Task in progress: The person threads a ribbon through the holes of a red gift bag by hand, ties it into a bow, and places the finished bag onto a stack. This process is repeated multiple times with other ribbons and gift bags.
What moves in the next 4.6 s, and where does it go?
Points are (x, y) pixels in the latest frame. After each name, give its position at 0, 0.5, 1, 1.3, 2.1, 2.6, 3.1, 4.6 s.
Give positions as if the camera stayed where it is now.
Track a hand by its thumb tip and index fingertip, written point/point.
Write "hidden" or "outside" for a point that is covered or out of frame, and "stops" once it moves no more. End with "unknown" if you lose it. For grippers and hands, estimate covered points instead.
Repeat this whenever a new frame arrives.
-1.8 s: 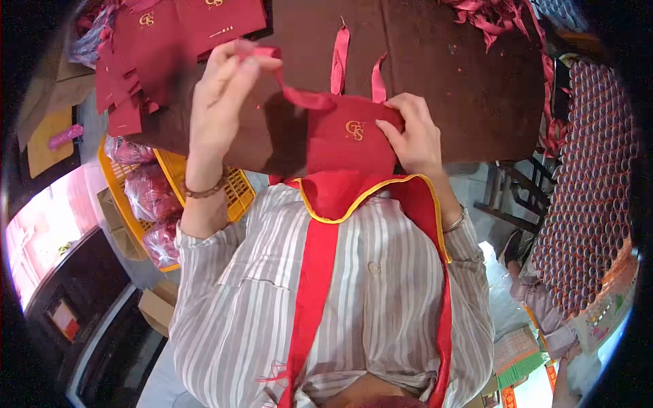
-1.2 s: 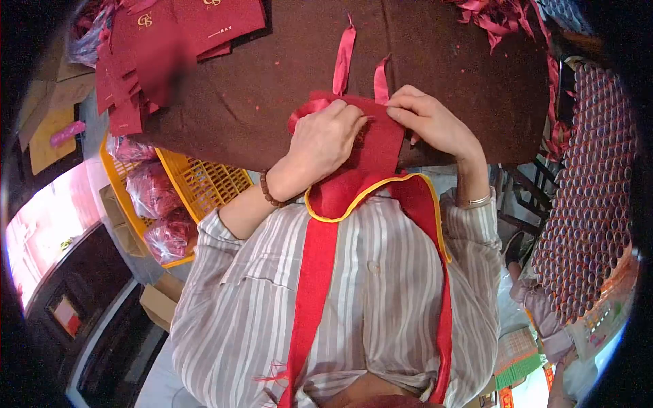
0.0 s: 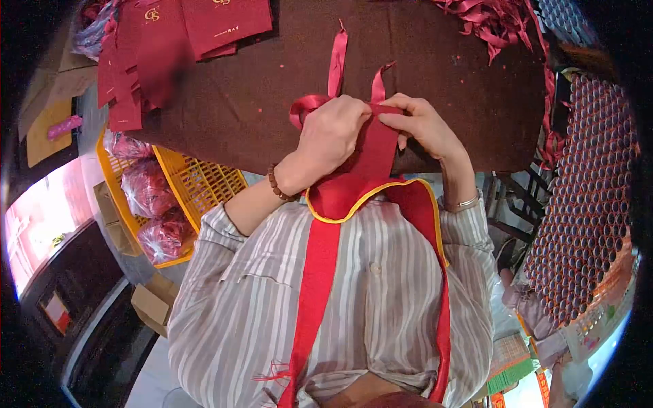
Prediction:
red gift bag with gold logo: (365, 149) (366, 152) (365, 152) (366, 152) (367, 154) (371, 156) (373, 164) (373, 163)
left hand: (365, 116)/(365, 112) (370, 121)/(369, 118) (364, 122)/(363, 117) (366, 118)/(363, 112) (368, 122)/(361, 116) (373, 122)/(368, 117) (374, 140)/(373, 130) (370, 142)/(372, 132)
right hand: (382, 118)/(375, 113) (384, 118)/(376, 117) (383, 119)/(375, 118) (381, 123)/(374, 119) (381, 128)/(373, 119) (384, 127)/(374, 121) (387, 137)/(381, 126) (385, 140)/(384, 130)

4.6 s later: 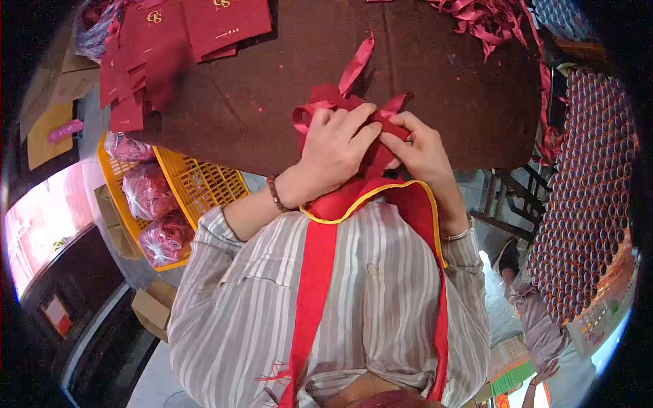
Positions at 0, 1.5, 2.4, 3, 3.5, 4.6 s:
red gift bag with gold logo: (371, 158) (329, 143) (339, 130) (341, 109) (202, 7) outside
red satin ribbon: (304, 113) (379, 102) (355, 96) (367, 75) outside outside
left hand: (368, 137)/(370, 128) (438, 13)/(417, 19) (324, 66)/(311, 70) (306, 22)/(317, 31) (155, 27)/(153, 12) (234, 3)/outside
right hand: (384, 135)/(382, 126) (365, 137)/(367, 130) (374, 125)/(377, 109) (380, 115)/(394, 88) (375, 86)/(378, 67) (227, 32)/(249, 5)

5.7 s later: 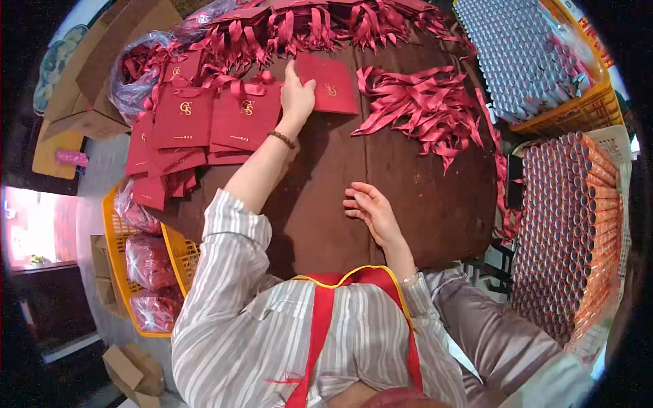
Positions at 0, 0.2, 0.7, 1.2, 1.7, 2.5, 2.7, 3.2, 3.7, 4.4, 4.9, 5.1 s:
red gift bag with gold logo: (329, 86) (335, 92) (366, 196) (340, 234) (345, 235) (338, 246) (339, 248) (338, 247) (345, 245) (339, 239) stops
red satin ribbon: hidden hidden hidden hidden hidden hidden hidden hidden (352, 120) (256, 166) (238, 214) (293, 189)
left hand: (313, 82)/(293, 62) (305, 89)/(293, 65) (325, 169)/(326, 152) (346, 189)/(354, 187) (334, 199)/(340, 184) (337, 215)/(341, 210) (358, 140)/(357, 132) (338, 131)/(334, 126) (333, 126)/(335, 124) (202, 149)/(209, 133) (182, 163)/(196, 140) (303, 210)/(308, 206)
right hand: (359, 193)/(353, 185) (371, 195)/(366, 186) (399, 199)/(404, 185) (378, 214)/(386, 195) (375, 232)/(387, 211) (355, 236)/(367, 223) (354, 237)/(364, 223) (347, 233)/(356, 222) (355, 230)/(360, 220) (352, 221)/(354, 211) stops

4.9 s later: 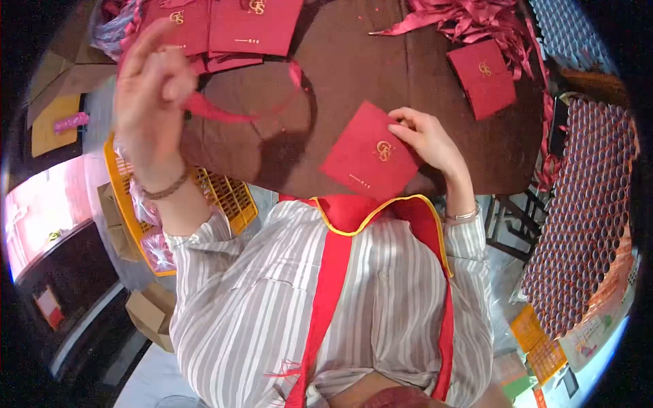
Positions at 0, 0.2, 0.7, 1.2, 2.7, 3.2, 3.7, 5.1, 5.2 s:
red gift bag with gold logo: (372, 153) (372, 154) (370, 157) (369, 163) (368, 176) (354, 171) (296, 184) (317, 175) (324, 174)
red satin ribbon: (240, 117) (317, 84) (274, 126) (274, 125) (266, 129) (349, 139) (292, 118) (321, 104) (320, 88)
left hand: (152, 61)/(174, 28) (331, 111)/(337, 107) (343, 129)/(342, 121) (350, 133)/(350, 128) (362, 146)/(355, 142) (350, 119)/(343, 118) (299, 154)/(306, 149) (315, 74)/(316, 69) (307, 60)/(307, 58)
right hand: (393, 128)/(393, 121) (394, 129)/(390, 123) (380, 125)/(372, 123) (374, 129)/(368, 130) (368, 134)/(360, 129) (370, 146)/(362, 134) (306, 174)/(299, 164) (321, 148)/(322, 141) (330, 138)/(328, 130)

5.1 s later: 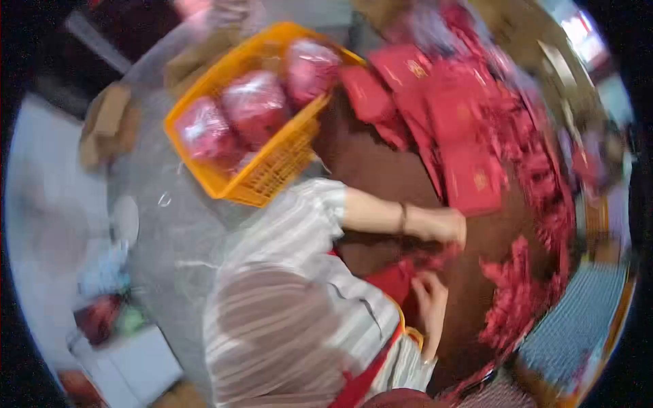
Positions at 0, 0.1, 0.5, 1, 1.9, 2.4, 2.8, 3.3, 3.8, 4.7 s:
red gift bag with gold logo: (393, 286) (393, 288) (411, 299) (407, 301) (402, 299) (406, 312) (404, 316) (408, 309) (410, 307) (407, 317)
red satin ribbon: (434, 260) (441, 252) (446, 263) (415, 278) (446, 297) (443, 287) (442, 285) (445, 286) (445, 289) (449, 292)
left hand: (454, 250)/(455, 247) (458, 237)/(456, 233) (421, 275)/(429, 266) (390, 262)/(393, 258) (458, 279)/(455, 282) (423, 308)/(424, 305) (427, 308)/(426, 304) (431, 295)/(428, 291) (430, 294)/(434, 291) (428, 308)/(429, 305)
right hand: (416, 281)/(418, 278) (420, 280)/(422, 275) (430, 298)/(438, 291) (425, 317)/(433, 317) (421, 316)/(421, 308) (424, 318)/(421, 311) (425, 315)/(422, 308) (435, 314)/(425, 310) (432, 315)/(423, 308) (424, 316)/(419, 311)

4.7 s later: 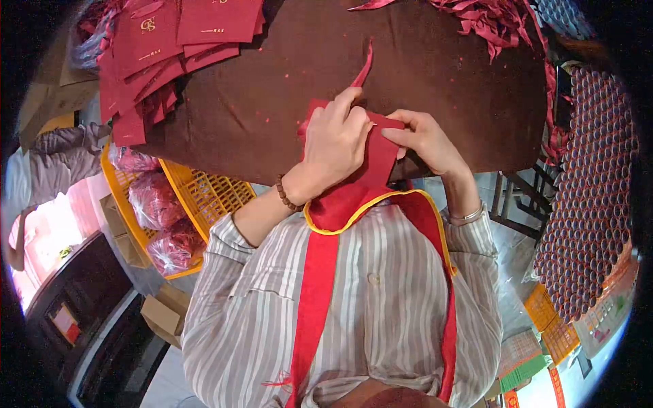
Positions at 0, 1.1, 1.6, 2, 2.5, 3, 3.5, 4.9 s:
red gift bag with gold logo: (367, 159) (370, 167) (363, 168) (339, 172) (338, 175) (321, 131) (322, 81) (390, 106)
red satin ribbon: (359, 82) (342, 107) (354, 91) (326, 158) (332, 155) (374, 106) (356, 46) (418, 44)
left hand: (368, 123)/(363, 121) (370, 143)/(369, 136) (366, 139)/(370, 131) (364, 134)/(348, 133) (361, 132)/(358, 129) (396, 36)/(390, 36) (292, 90)/(296, 66) (145, 21)/(157, 1)
right hand: (384, 132)/(378, 130) (388, 142)/(379, 139) (385, 145)/(380, 142) (376, 151)/(379, 136) (377, 150)/(380, 136) (367, 145)/(363, 143) (415, 105)/(433, 72) (401, 81)/(411, 63)

